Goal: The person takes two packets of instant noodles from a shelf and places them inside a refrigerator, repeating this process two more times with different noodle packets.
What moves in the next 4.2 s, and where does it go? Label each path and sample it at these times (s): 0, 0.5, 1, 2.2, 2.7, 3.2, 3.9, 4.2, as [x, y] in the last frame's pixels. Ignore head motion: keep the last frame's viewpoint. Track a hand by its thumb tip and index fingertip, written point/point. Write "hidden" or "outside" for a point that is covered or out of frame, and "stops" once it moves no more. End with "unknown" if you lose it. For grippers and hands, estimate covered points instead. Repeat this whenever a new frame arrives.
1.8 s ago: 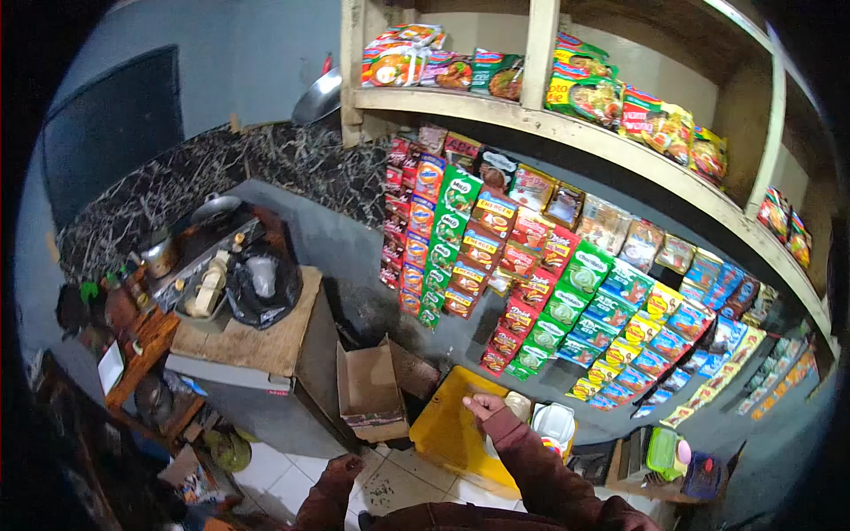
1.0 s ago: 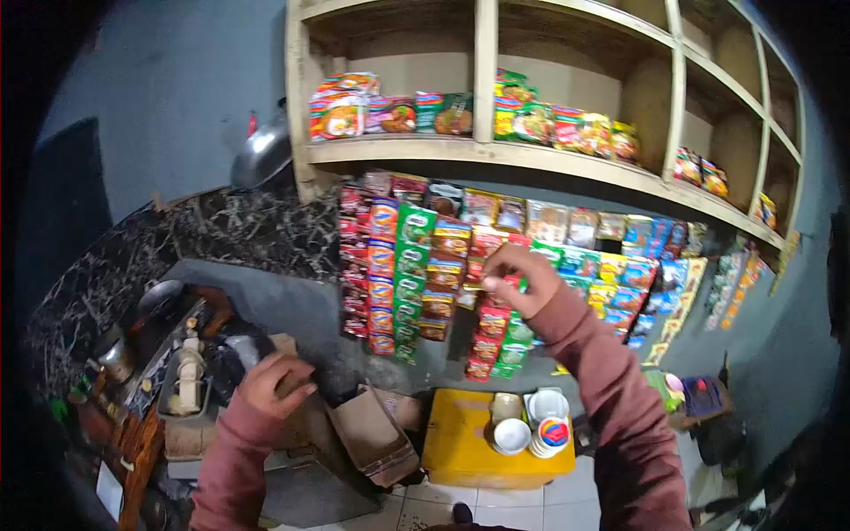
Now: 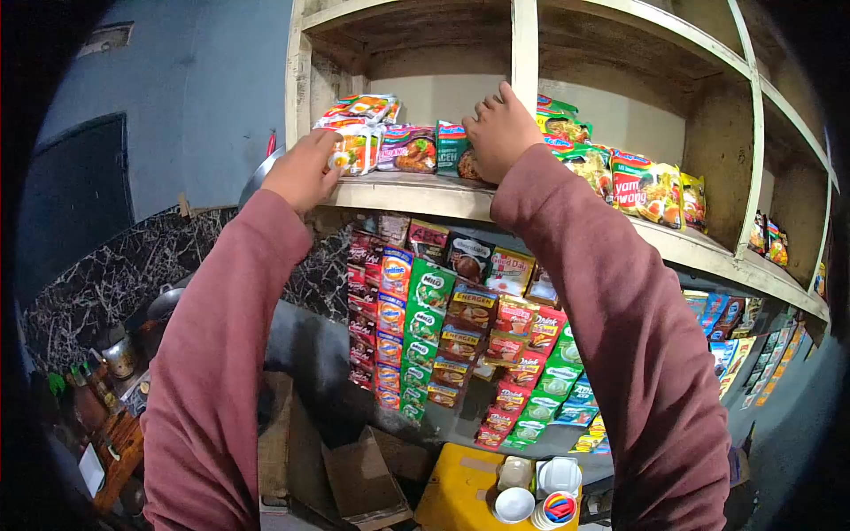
white and red instant noodle packet: [348, 150] [351, 149] [343, 154] [204, 385] outside hidden hidden hidden
green instant noodle packet: [464, 151] [461, 151] [453, 151] [482, 245] [346, 485] outside outside outside
left hand: [340, 171]/[339, 142] [343, 167]/[350, 125] [326, 164]/[340, 125] [191, 391]/[178, 362] unknown
right hand: [482, 149]/[480, 128] [474, 145]/[478, 133] [475, 144]/[475, 124] [495, 281]/[520, 206] [354, 480]/[350, 463] outside outside outside

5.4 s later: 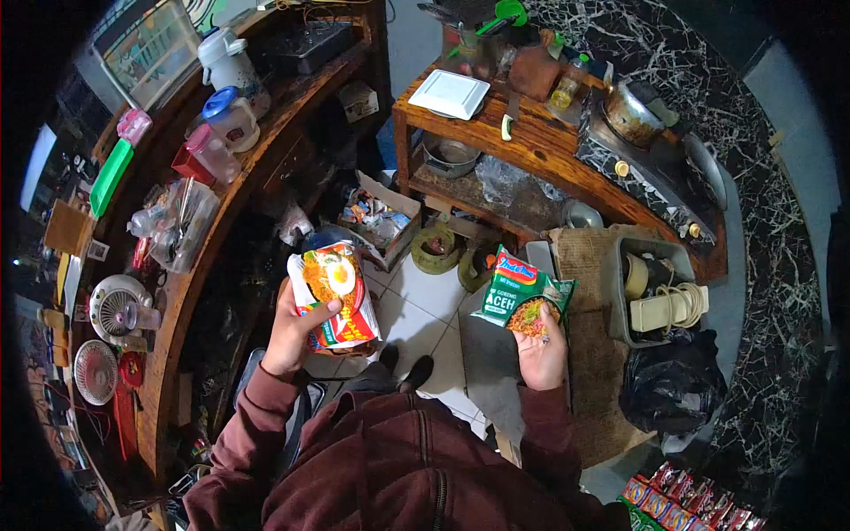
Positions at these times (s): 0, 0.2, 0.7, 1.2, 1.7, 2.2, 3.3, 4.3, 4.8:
white and red instant noodle packet: [335, 296] [366, 279] [446, 240] [474, 200] [497, 182] [507, 227] [489, 179] [486, 282] [488, 346]
green instant noodle packet: [523, 296] [535, 291] [556, 288] [556, 270] [555, 272] [548, 296] [554, 295] [440, 440] [432, 493]
gray refrigerator door: [498, 358] [498, 358] [498, 358] [498, 358] [498, 358] [498, 358] [518, 367] [450, 444] [445, 463]
left hand: [337, 303]/[324, 270] [369, 288]/[357, 254] [446, 253]/[438, 217] [471, 214]/[477, 187] [494, 188]/[507, 181] [503, 229]/[513, 218] [485, 182]/[500, 181] [490, 275]/[506, 291] [493, 338]/[510, 347]
right hand: [545, 308]/[537, 292] [557, 305]/[547, 288] [571, 303]/[567, 287] [572, 285]/[570, 278] [569, 287]/[569, 281] [570, 308]/[567, 303] [577, 307]/[575, 306] [437, 474]/[449, 462] [433, 521]/[440, 511]

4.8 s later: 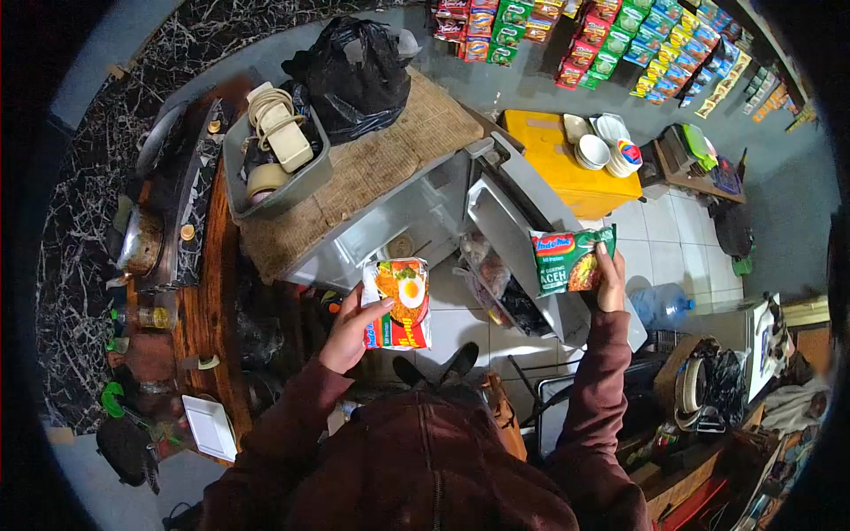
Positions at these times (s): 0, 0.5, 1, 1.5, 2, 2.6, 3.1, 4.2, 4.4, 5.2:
white and red instant noodle packet: [397, 304] [432, 303] [436, 301] [419, 261] [405, 220] [403, 196] [400, 195] [400, 181] stops
green instant noodle packet: [574, 260] [600, 234] [594, 271] [471, 292] [467, 289] [429, 244] [395, 218] [377, 198] stops
gray refrigerator door: [538, 248] [548, 244] [564, 260] stops
left hand: [388, 303]/[389, 277] [424, 303]/[422, 283] [432, 301]/[428, 281] [419, 258]/[413, 251] [400, 219]/[391, 208] [405, 207]/[399, 195] [383, 220]/[384, 220] [391, 211]/[379, 197] [389, 208]/[379, 194] [390, 216]/[381, 203]
right hand: [602, 243]/[588, 241] [625, 216]/[612, 213] [617, 274]/[614, 263] [482, 281]/[480, 283] [476, 280]/[476, 275] [437, 236]/[438, 240] [412, 209]/[418, 205] [402, 206]/[405, 187] [400, 207]/[402, 186] [401, 211]/[399, 191]

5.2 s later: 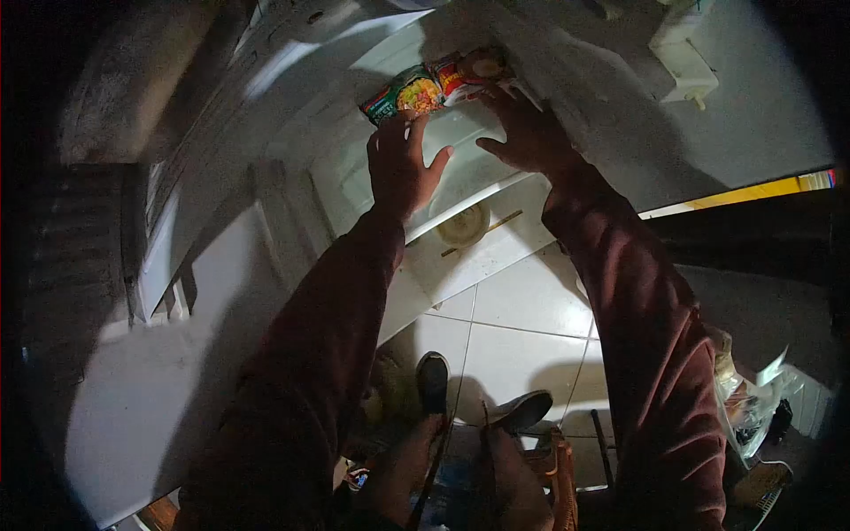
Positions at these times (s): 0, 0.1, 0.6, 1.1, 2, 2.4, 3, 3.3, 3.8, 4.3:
gray refrigerator door: [764, 345] [764, 345] [764, 345] [764, 345] hidden [792, 432] [728, 475] [700, 490] [709, 464] outside
left hand: [448, 149]/[427, 114] [449, 153]/[429, 118] [500, 195]/[474, 150] outside/[683, 504] unknown
right hand: [478, 141]/[477, 91] [484, 147]/[482, 98] [516, 224]/[532, 168] unknown

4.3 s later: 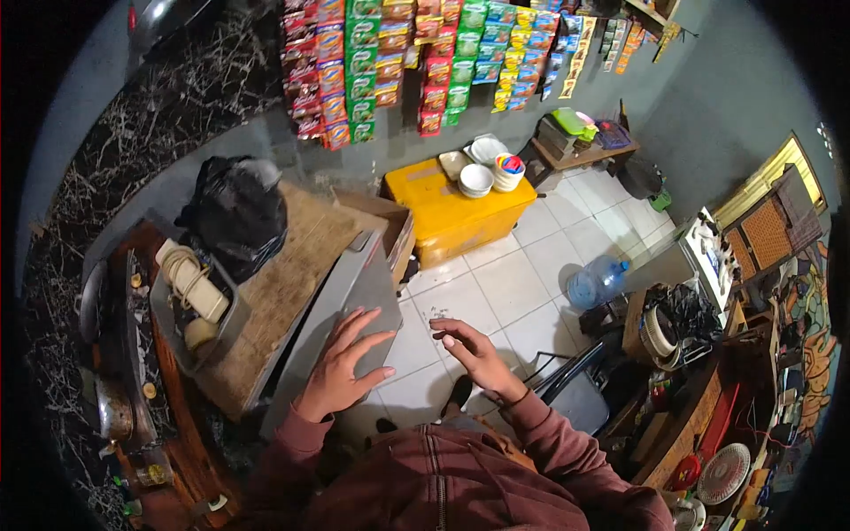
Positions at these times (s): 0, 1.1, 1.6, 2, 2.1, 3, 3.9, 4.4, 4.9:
left hand: [389, 371]/[391, 336] [465, 91]/[471, 48] outside outside outside unknown
right hand: [444, 341]/[433, 327] [557, 76]/[544, 52] outside outside outside outside outside outside outside

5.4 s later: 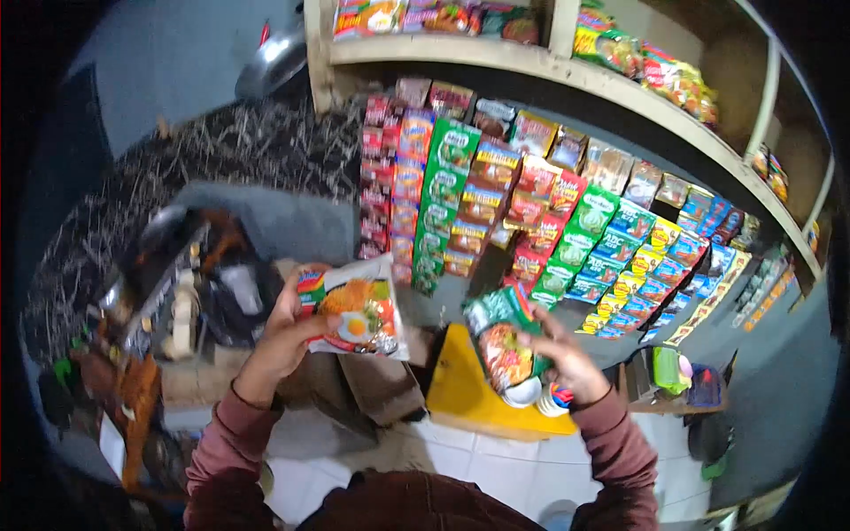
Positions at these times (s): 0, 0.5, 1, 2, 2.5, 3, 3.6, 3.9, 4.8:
white and red instant noodle packet: [352, 308] [419, 455] [360, 502] outside outside [169, 503] [145, 463] [141, 447] [152, 436]
green instant noodle packet: [507, 337] [514, 408] [442, 431] [258, 496] [211, 498] [187, 442] [176, 427] [161, 430] [178, 420]
left hand: [336, 320]/[325, 269] [414, 465]/[400, 442] [357, 511]/[339, 497] outside outside [162, 510]/[161, 505] [138, 468]/[139, 462] [133, 448]/[134, 442] [144, 437]/[146, 434]
right hand: [519, 337]/[517, 308] [525, 413]/[519, 395] [452, 415]/[441, 411] [281, 500]/[268, 485] [215, 489]/[213, 479] [186, 427]/[192, 426] [177, 411]/[186, 414] [165, 417]/[168, 417] [180, 405]/[186, 410]

